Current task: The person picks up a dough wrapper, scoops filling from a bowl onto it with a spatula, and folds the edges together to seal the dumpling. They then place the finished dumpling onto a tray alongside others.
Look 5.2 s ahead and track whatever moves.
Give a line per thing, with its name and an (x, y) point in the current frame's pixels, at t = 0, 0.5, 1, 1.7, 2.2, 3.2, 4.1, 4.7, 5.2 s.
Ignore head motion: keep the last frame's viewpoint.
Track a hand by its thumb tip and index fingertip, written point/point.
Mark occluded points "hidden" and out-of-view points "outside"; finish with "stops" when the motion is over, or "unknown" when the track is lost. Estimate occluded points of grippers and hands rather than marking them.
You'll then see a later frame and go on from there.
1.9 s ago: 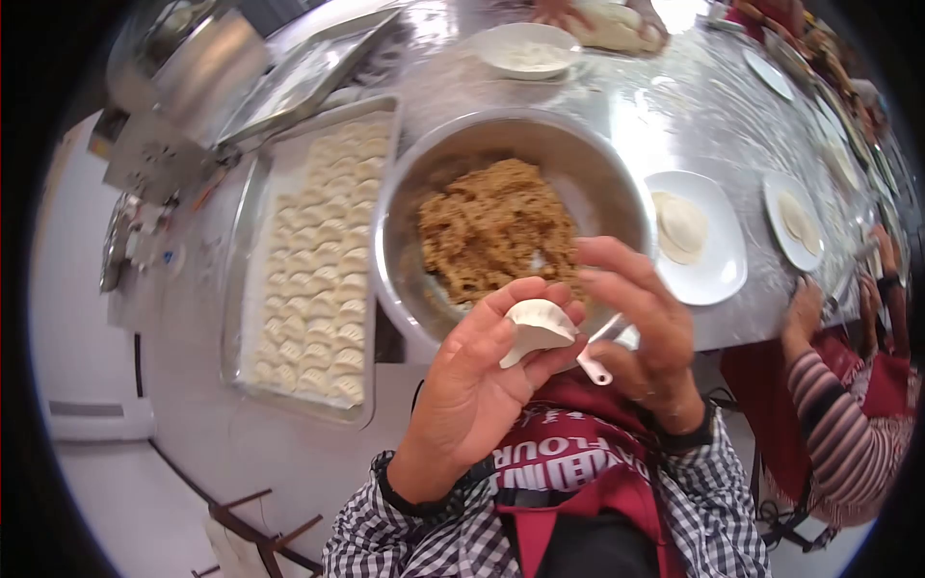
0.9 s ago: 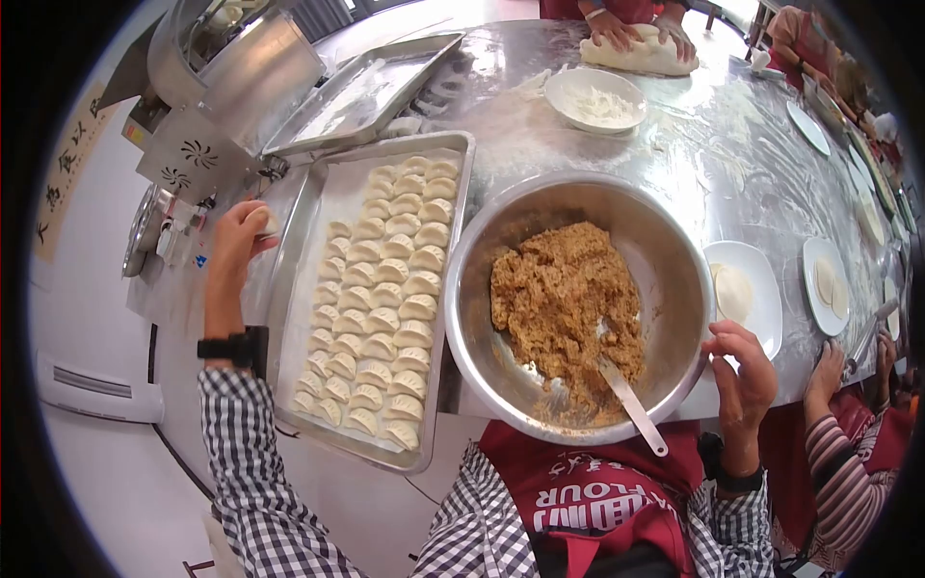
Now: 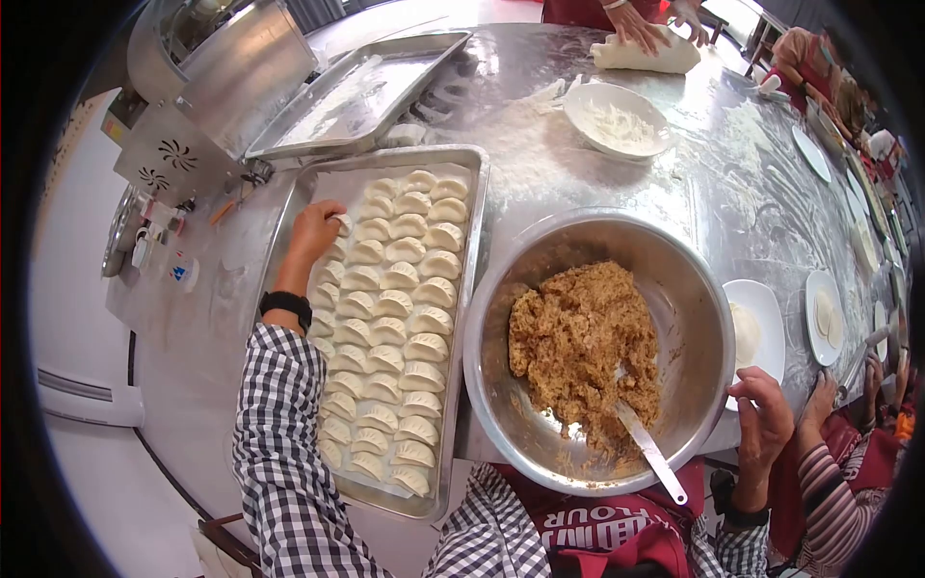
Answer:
round dough wrapper / dumpling: (743, 331) (743, 331) (743, 331) (743, 331) (730, 352) (751, 359) (666, 443) (640, 440) (592, 432)
flat metal spatula: (647, 448) (647, 448) (647, 448) (647, 448) (647, 448) (647, 448) (647, 448) (643, 437) (640, 428)
left hand: (333, 220)/(339, 209) (316, 220)/(320, 222) (315, 221)/(317, 219) (295, 226)/(295, 219) (453, 361)/(449, 322) (620, 513)/(629, 484) (678, 463)/(663, 422) (607, 417)/(641, 396) (603, 427)/(607, 393)
right hand: (742, 399)/(747, 381) (741, 397)/(747, 380) (740, 396)/(746, 378) (781, 381)/(788, 364) (740, 346)/(743, 327) (781, 346)/(779, 340) (701, 451)/(702, 404) (673, 484)/(682, 461) (660, 481)/(662, 469)

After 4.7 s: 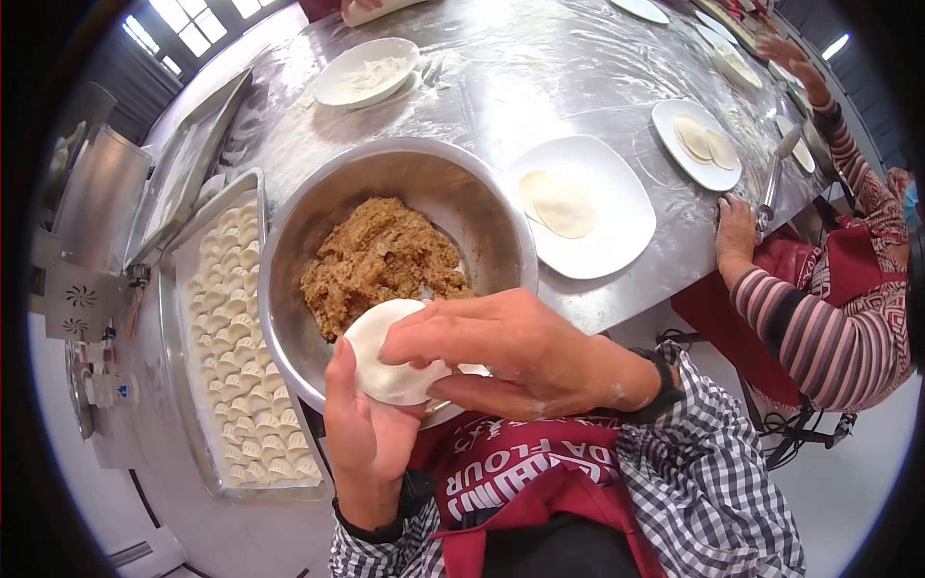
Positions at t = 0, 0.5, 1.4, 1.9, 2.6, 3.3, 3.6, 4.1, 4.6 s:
round dough wrapper / dumpling: (393, 351) (362, 361) (329, 407) (325, 402) (372, 361) (391, 352) (397, 354) (388, 344) hidden
flat metal spatula: (458, 352) (444, 337) (483, 332) (468, 345) (477, 303) (454, 362) (437, 357) (453, 347) (455, 348)
left hand: (333, 340)/(388, 304) (340, 351)/(359, 317) (292, 404)/(307, 368) (283, 398)/(299, 366) (315, 355)/(350, 320) (337, 337)/(381, 307) (338, 334)/(388, 304) (333, 335)/(370, 301) unknown
right hand: (440, 390)/(397, 359) (492, 389)/(469, 375) (470, 345)/(462, 333) (468, 349)/(462, 340) (526, 291)/(510, 276) (518, 394)/(511, 384) (496, 389)/(485, 380) (516, 391)/(510, 377) (510, 392)/(505, 378)

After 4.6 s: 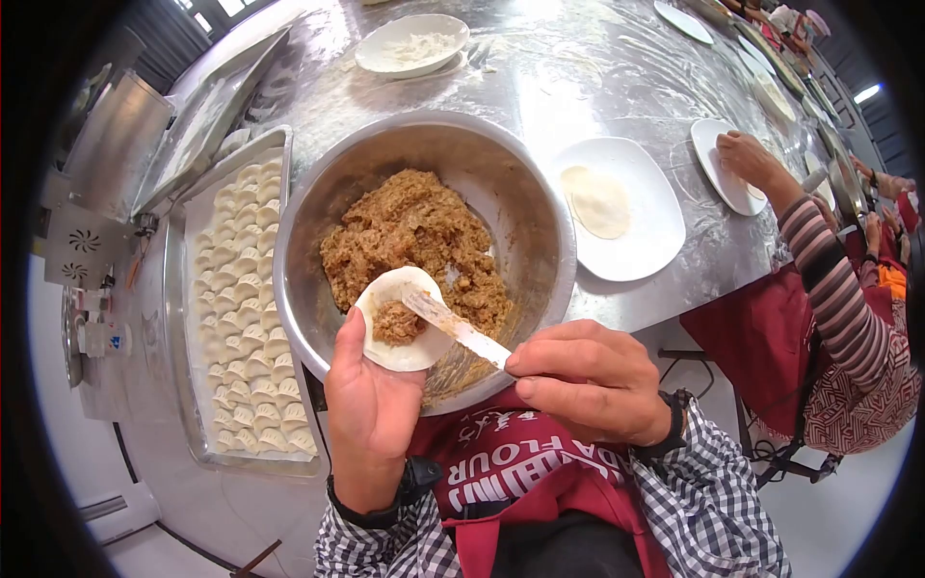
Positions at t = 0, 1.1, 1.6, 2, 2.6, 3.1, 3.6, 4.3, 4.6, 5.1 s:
round dough wrapper / dumpling: hidden (423, 346) (396, 340) (410, 336) (459, 357) (455, 373) (473, 341) (458, 365) (456, 369) (465, 383)
flat metal spatula: (477, 340) (521, 306) (530, 304) (488, 370) (522, 399) stops
right hand: (530, 393)/(528, 379) (569, 287)/(552, 273) (568, 311)/(561, 301) (504, 411)/(495, 381) (491, 377)/(495, 360) (497, 363)/(502, 341) (507, 368)/(520, 314) (492, 377)/(507, 327) (489, 387)/(500, 345) (501, 380)/(509, 345)

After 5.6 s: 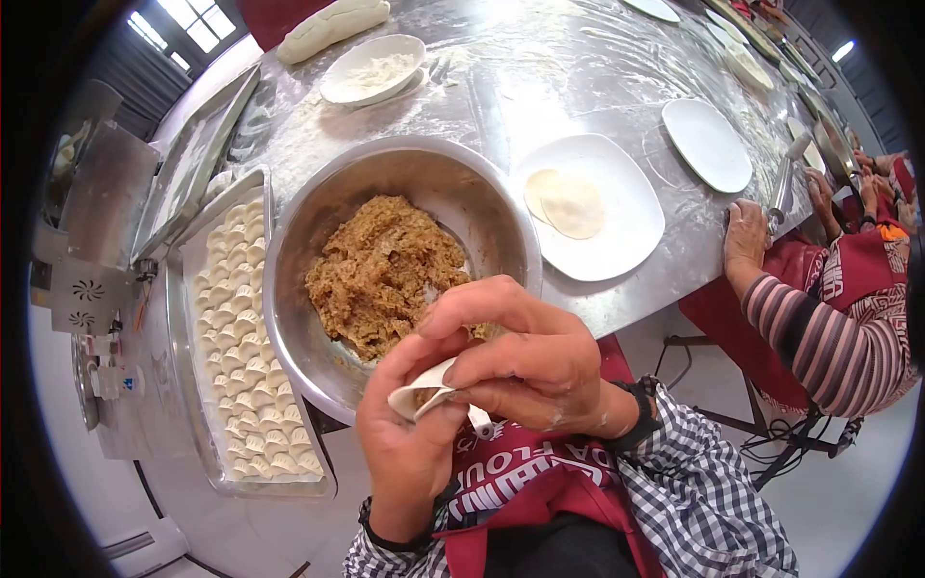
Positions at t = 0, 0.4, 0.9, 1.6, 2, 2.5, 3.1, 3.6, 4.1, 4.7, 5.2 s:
round dough wrapper / dumpling: (425, 393) (429, 380) (432, 377) (449, 370) (436, 360) (433, 374) (430, 367) (437, 386) (431, 366) (436, 379) (435, 361)
left hand: (459, 394)/(419, 329) (458, 387)/(422, 333) (454, 379)/(424, 319) (462, 381)/(437, 327) (441, 379)/(426, 316) (463, 378)/(436, 327) (448, 373)/(434, 313) (469, 384)/(433, 324) (450, 380)/(433, 317) (454, 381)/(433, 320) (454, 369)/(433, 315)
right hand: (453, 408)/(451, 382) (451, 390)/(452, 366) (454, 388)/(451, 366) (453, 369)/(452, 351) (446, 376)/(443, 353) (450, 379)/(455, 358) (449, 370)/(451, 354) (451, 378)/(458, 360) (449, 381)/(453, 362) (449, 375)/(457, 357) (453, 366)/(452, 349)

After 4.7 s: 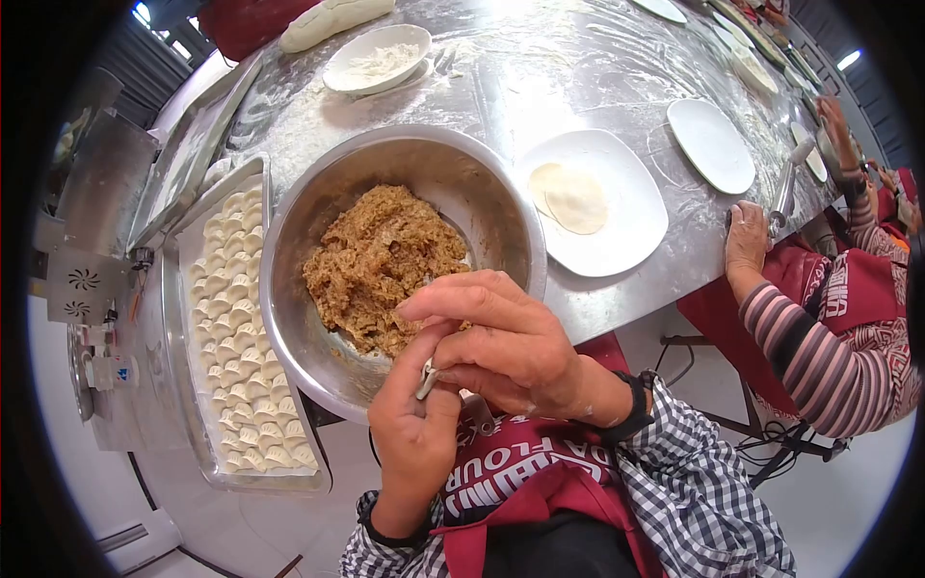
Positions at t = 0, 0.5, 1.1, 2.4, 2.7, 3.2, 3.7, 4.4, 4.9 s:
round dough wrapper / dumpling: (429, 379) (430, 361) (431, 368) (438, 371) (445, 353) (442, 358) (439, 377) (437, 379) (463, 379)
left hand: (448, 380)/(428, 319) (448, 369)/(428, 314) (451, 372)/(427, 315) (443, 379)/(427, 308) (440, 370)/(438, 304) (417, 364)/(441, 311) (409, 368)/(446, 322) (383, 367)/(448, 324) unknown
right hand: (443, 375)/(451, 358) (447, 367)/(446, 350) (448, 374)/(445, 353) (448, 377)/(449, 358) (454, 363)/(457, 348) (452, 372)/(451, 356) (452, 384)/(445, 365) (451, 393)/(454, 371) (459, 404)/(438, 371)

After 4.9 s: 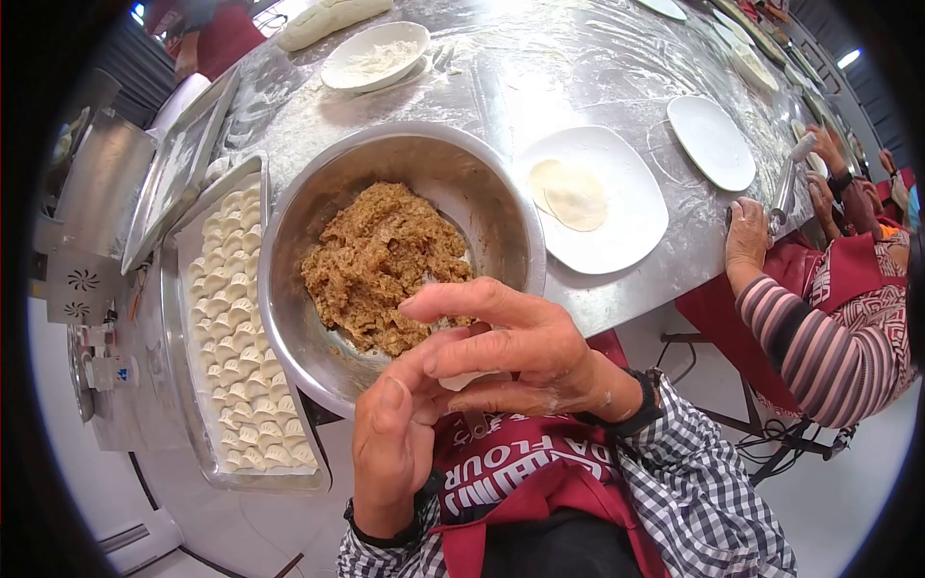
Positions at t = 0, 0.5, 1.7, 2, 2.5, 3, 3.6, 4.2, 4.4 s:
round dough wrapper / dumpling: (460, 379) hidden (454, 373) (449, 354) (450, 359) (446, 364) (439, 377) (436, 372) (428, 361)
right hand: (456, 403)/(435, 371) (450, 404)/(446, 378) (452, 388)/(441, 359) (455, 391)/(443, 364) (457, 391)/(446, 360) (452, 392)/(450, 361) (439, 396)/(433, 369) (431, 400)/(414, 349) (430, 399)/(416, 362)

